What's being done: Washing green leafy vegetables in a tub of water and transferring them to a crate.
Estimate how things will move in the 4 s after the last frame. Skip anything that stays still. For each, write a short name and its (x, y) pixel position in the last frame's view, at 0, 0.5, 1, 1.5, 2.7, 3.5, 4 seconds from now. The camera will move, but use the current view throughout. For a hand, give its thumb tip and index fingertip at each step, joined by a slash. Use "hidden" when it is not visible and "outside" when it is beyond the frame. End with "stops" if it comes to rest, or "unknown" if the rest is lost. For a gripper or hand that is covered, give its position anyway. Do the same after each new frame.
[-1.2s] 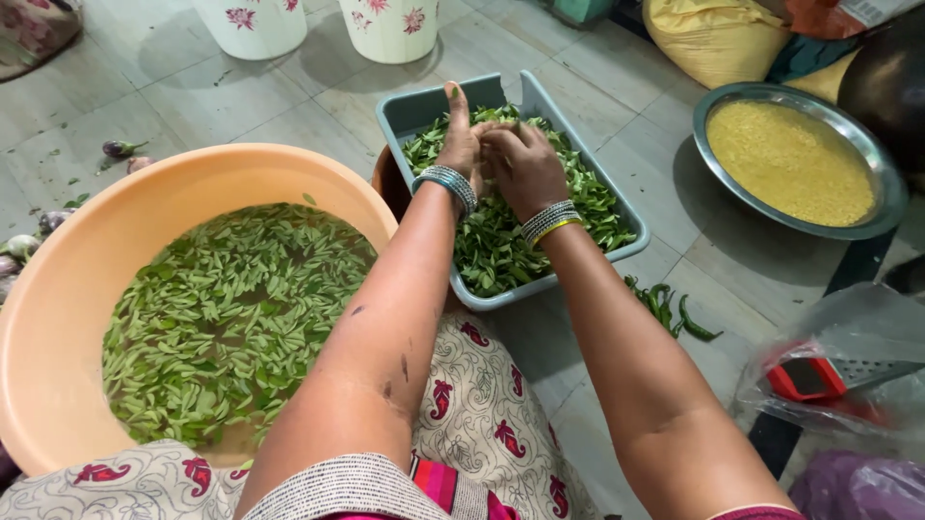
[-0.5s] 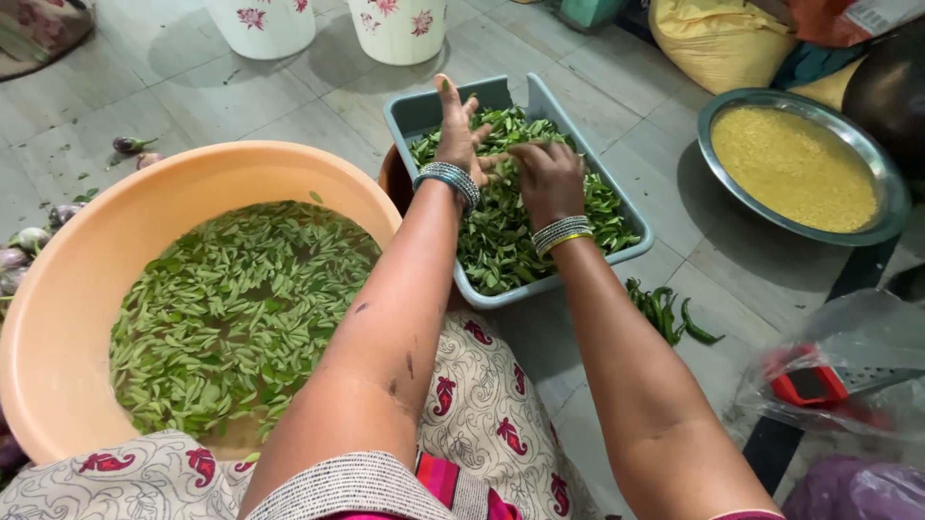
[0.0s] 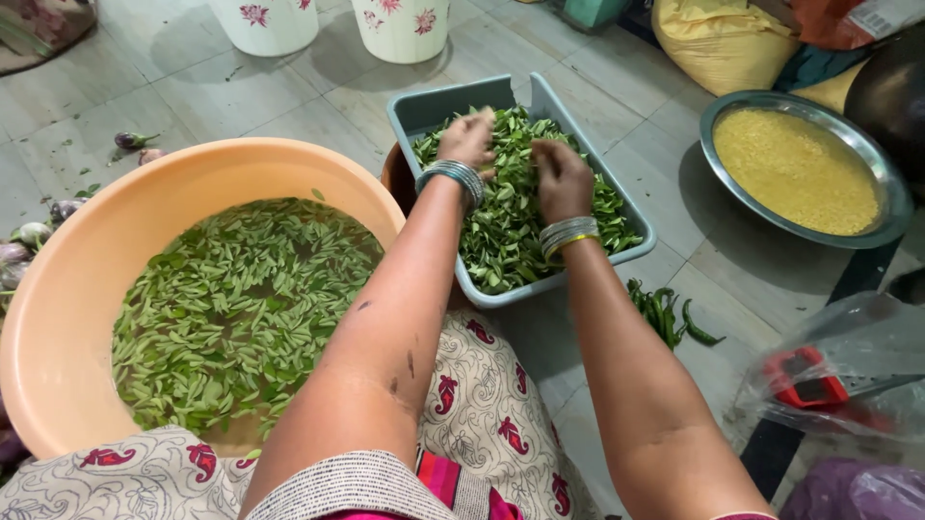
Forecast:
left hand: (493, 108)/(489, 121) (535, 166)/(534, 150) (530, 158)/(528, 141) (526, 154)/(534, 150) (480, 89)/(506, 125) (507, 95)/(535, 153) (525, 161)/(536, 130)
right hand: (535, 155)/(531, 147) (563, 130)/(541, 129) (630, 126)/(564, 118) (613, 114)/(546, 112) (500, 162)/(499, 140) (524, 155)/(525, 132) (543, 132)/(549, 124)

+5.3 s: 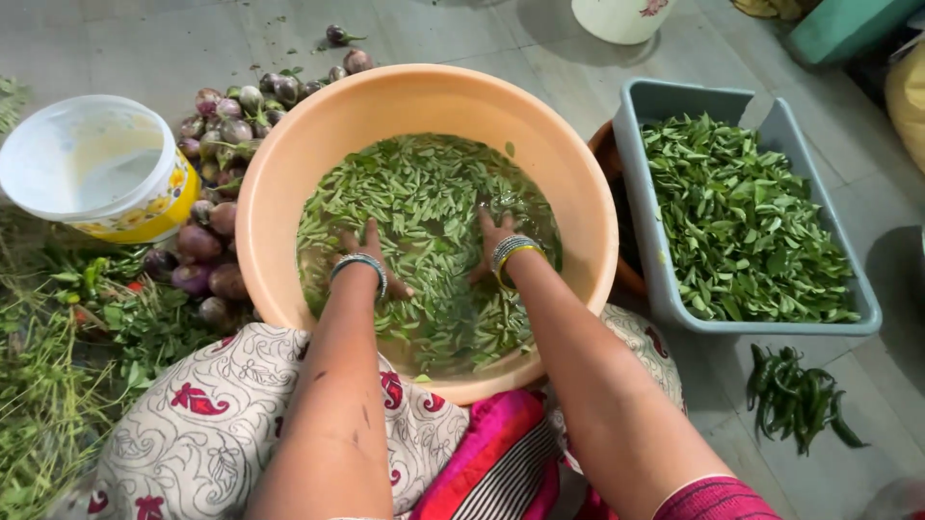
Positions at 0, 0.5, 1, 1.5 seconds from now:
handful of wet green leaves: (428, 254) (445, 234) (438, 218) (436, 231)
left hand: (413, 294)/(369, 218) (441, 248)/(437, 230) (435, 229)/(428, 201) (425, 238)/(418, 214)
right hand: (468, 285)/(482, 205) (452, 263)/(453, 236) (449, 231)/(451, 203) (446, 240)/(444, 215)

